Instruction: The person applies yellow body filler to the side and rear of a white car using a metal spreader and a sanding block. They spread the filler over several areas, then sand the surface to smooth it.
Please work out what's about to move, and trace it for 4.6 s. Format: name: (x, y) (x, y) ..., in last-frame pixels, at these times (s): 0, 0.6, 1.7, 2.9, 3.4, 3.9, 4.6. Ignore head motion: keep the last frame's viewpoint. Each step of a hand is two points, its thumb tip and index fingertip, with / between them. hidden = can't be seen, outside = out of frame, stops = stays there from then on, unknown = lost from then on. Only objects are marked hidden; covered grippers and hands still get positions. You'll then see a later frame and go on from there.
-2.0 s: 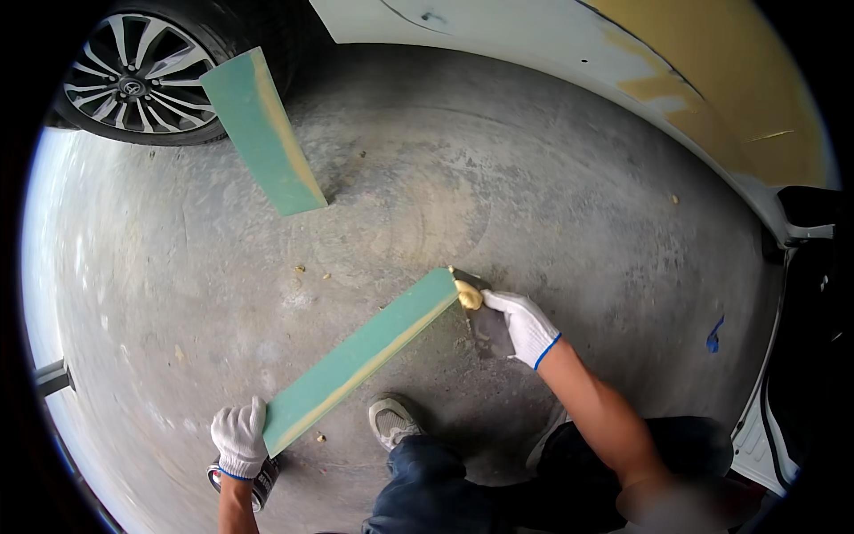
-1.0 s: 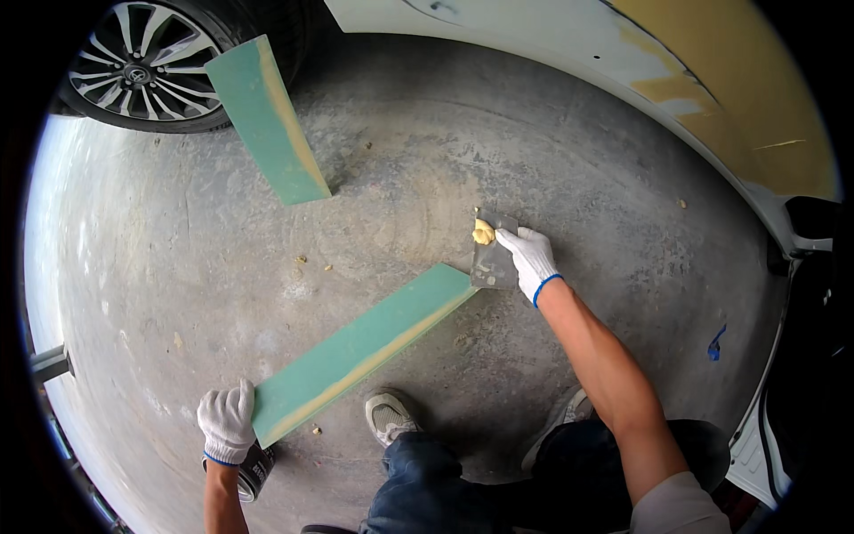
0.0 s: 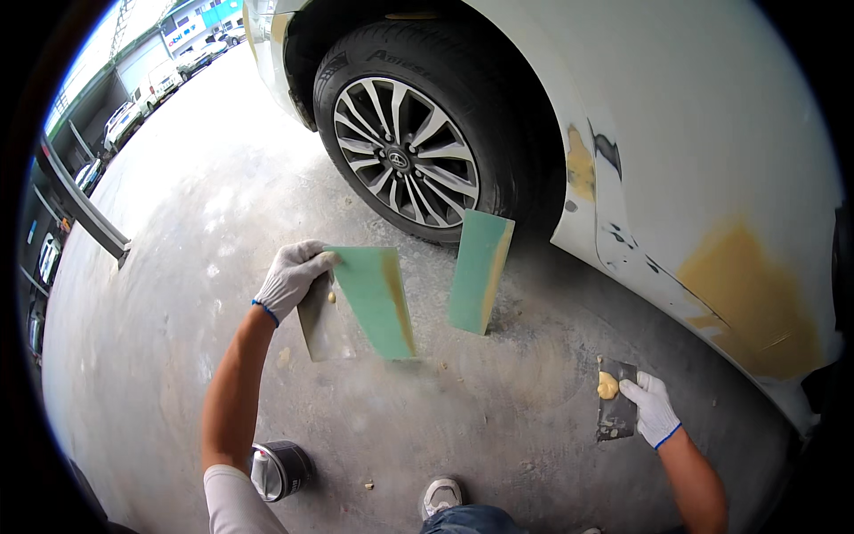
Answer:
long green flexible board: (376, 300) (464, 251) (480, 277) stops
dark metal spreader: (615, 399) (665, 448) (738, 407) (782, 405) (781, 412) (763, 463) (728, 439)
long shiny metal filler palette: (327, 320) (428, 226) (686, 450) (754, 415) (761, 381) (757, 376) (750, 418)
left hand: (334, 255)/(337, 262) (455, 180)/(456, 190) (691, 373)/(685, 367) (758, 385)/(759, 345) (759, 344)/(750, 307) (751, 353)/(733, 319) (753, 398)/(747, 362)
right hand: (623, 385)/(613, 380) (681, 434)/(673, 420) (756, 415)/(750, 400) (786, 427)/(783, 401) (789, 416)/(786, 400) (768, 439)/(750, 454) (744, 425)/(735, 433)

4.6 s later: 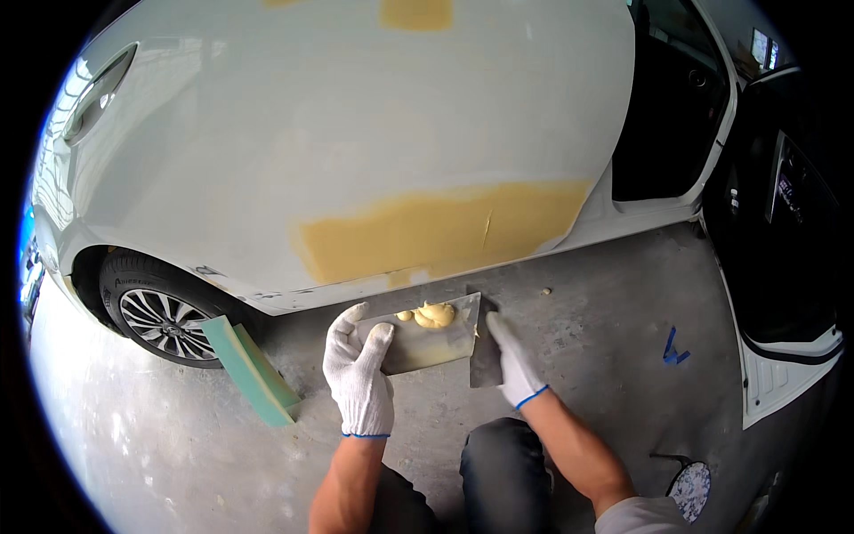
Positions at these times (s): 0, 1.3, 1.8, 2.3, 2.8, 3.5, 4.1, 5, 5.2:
dark metal spreader: (486, 342) (535, 320) (516, 318) (509, 332) (489, 371) (545, 262) (552, 177) (490, 178) (412, 193)
long shiny metal filler palette: (424, 335) (492, 367) (453, 348) (484, 372) (461, 377) (434, 376) (436, 379) (302, 402) (282, 420)
left hand: (391, 328)/(371, 308) (467, 352)/(462, 356) (422, 331)/(420, 340) (479, 367)/(473, 359) (431, 343)/(428, 352) (395, 351)/(398, 367) (392, 358)/(399, 370) (250, 388)/(262, 396) (236, 411)/(247, 415)
right hand: (495, 319)/(489, 333) (547, 321)/(536, 313) (526, 326)/(521, 316) (522, 320)/(516, 319) (499, 365)/(487, 362) (553, 254)/(548, 254) (547, 203)/(556, 183) (481, 210)/(489, 185) (402, 228)/(406, 201)

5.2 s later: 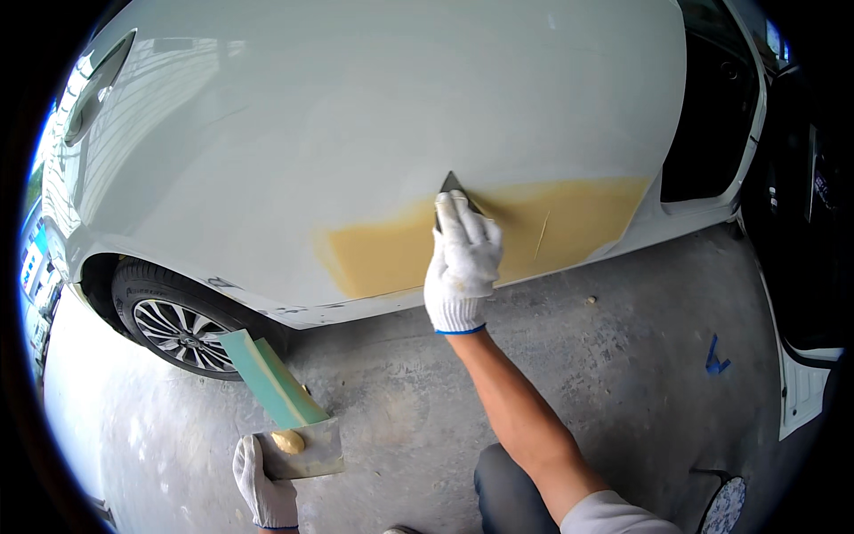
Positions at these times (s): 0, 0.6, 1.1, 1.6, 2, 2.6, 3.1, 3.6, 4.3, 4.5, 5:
dark metal spreader: (454, 188) (348, 413) (347, 400) (359, 437) (353, 371) hidden hidden hidden hidden hidden hidden
long shiny metal filler palette: (300, 450) (295, 437) (355, 451) (327, 454) (279, 450) hidden hidden hidden hidden hidden hidden
white rear car door: (400, 100) (400, 100) (400, 100) (400, 100) (400, 100) (400, 100) (386, 94) (367, 152) hidden hidden hidden
left hand: (247, 440)/(260, 445) (246, 425)/(260, 431) (324, 439)/(321, 424) (290, 438)/(300, 438) (234, 438)/(255, 439) unknown
right hand: (441, 230)/(446, 198) (361, 406)/(353, 395) (358, 395)/(354, 404) (371, 435)/(358, 425) (352, 341)/(344, 336) unknown

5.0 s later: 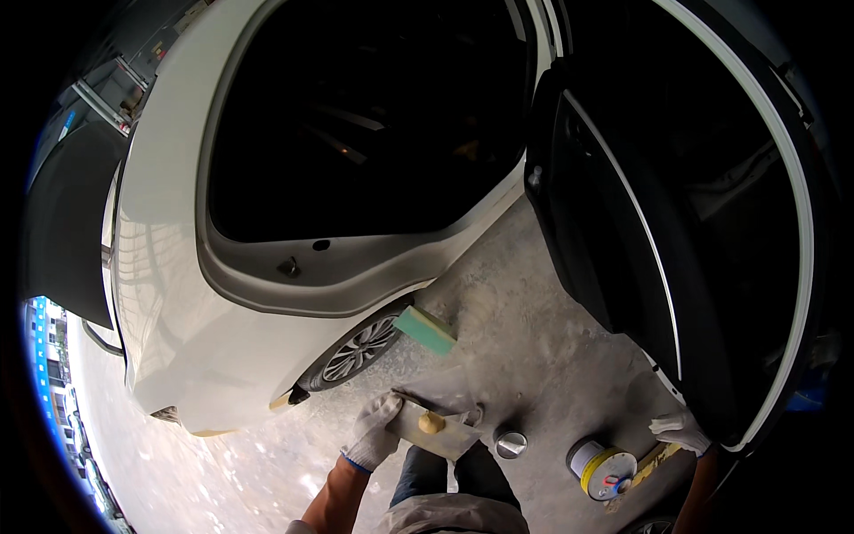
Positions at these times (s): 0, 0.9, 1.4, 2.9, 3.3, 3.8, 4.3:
dark metal spreader: (438, 394) (453, 359) (462, 336) (424, 293) (419, 291) stops
long shiny metal filler palette: (435, 431) (437, 389) (448, 368) (367, 354) (374, 354) stops
left hand: (393, 397)/(401, 403) (414, 357)/(423, 365) (430, 349)/(437, 349) (354, 358)/(355, 353) (355, 357)/(359, 356) (356, 354)/(361, 355) (362, 350)/(363, 353)
right hand: (656, 437)/(655, 424) (653, 397)/(654, 392) (464, 350)/(464, 344) (419, 302)/(421, 296) (411, 299)/(416, 293) stops

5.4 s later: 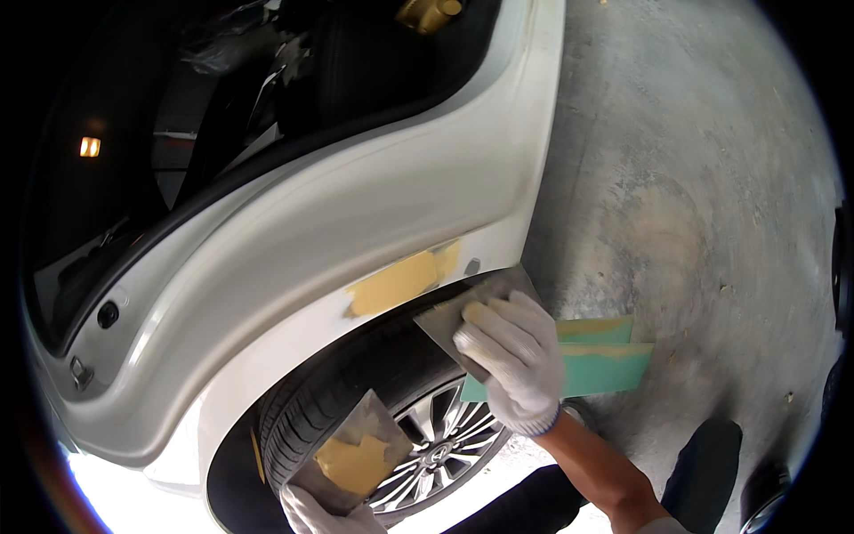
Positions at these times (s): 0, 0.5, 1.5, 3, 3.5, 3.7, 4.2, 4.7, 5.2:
dark metal spreader: (474, 315) (452, 300) (464, 295) (470, 287) (470, 278) (468, 279) (514, 370) (455, 402) (421, 331)
long shiny metal filler palette: (351, 455) (344, 464) (342, 465) (339, 472) (343, 470) (345, 471) (377, 425) (341, 441) (348, 460)
left hand: (328, 489)/(291, 478) (326, 494)/(291, 485) (300, 484)/(291, 482) (290, 499)/(300, 482) (278, 502)/(295, 477) (284, 505)/(298, 480) (346, 474)/(310, 447) (334, 484)/(285, 460) (333, 493)/(283, 482)
right hand: (473, 359)/(459, 338) (441, 330)/(437, 315) (453, 328)/(451, 306) (459, 324)/(462, 291) (458, 314)/(462, 291) (452, 317)/(452, 289) (508, 421)/(502, 402) (437, 468)/(413, 455) (394, 375)/(384, 359)

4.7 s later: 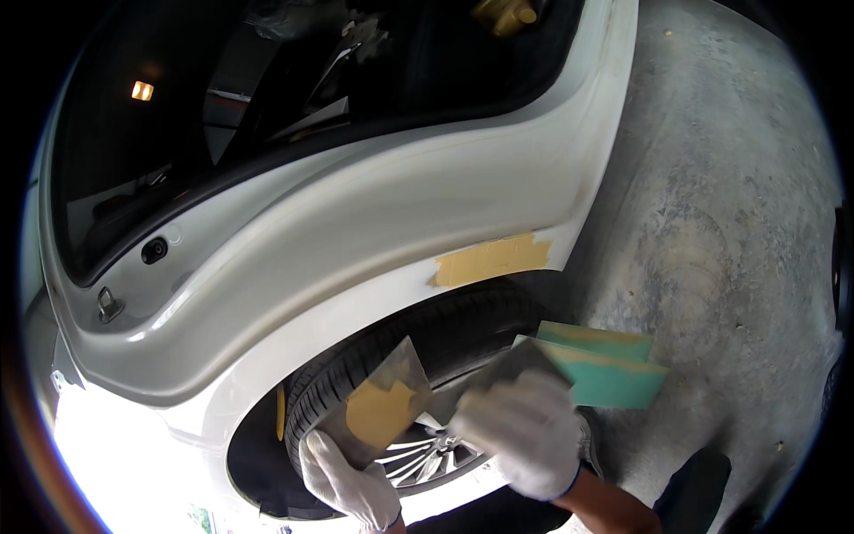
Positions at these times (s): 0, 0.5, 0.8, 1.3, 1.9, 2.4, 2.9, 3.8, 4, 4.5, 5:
dark metal spreader: (500, 380) (484, 310) (477, 278) (507, 264) (522, 258) (533, 259) (576, 350) outside outside hidden outside
long shiny metal filler palette: (375, 409) (375, 430) (374, 433) (374, 431) (378, 427) (365, 435) (446, 460) outside outside outside outside
left hand: (359, 450)/(315, 420) (351, 461)/(307, 442) (349, 457)/(300, 445) (339, 454)/(322, 437) (352, 437)/(326, 432) (339, 442)/(314, 441) (377, 454)/(407, 443) outside outside outside outside
right hand: (471, 442)/(454, 425) (451, 347)/(448, 330) (439, 327)/(439, 309) (474, 312)/(477, 289) (492, 296)/(503, 281) (505, 289)/(519, 270) (574, 375)/(582, 342) outside outside unknown

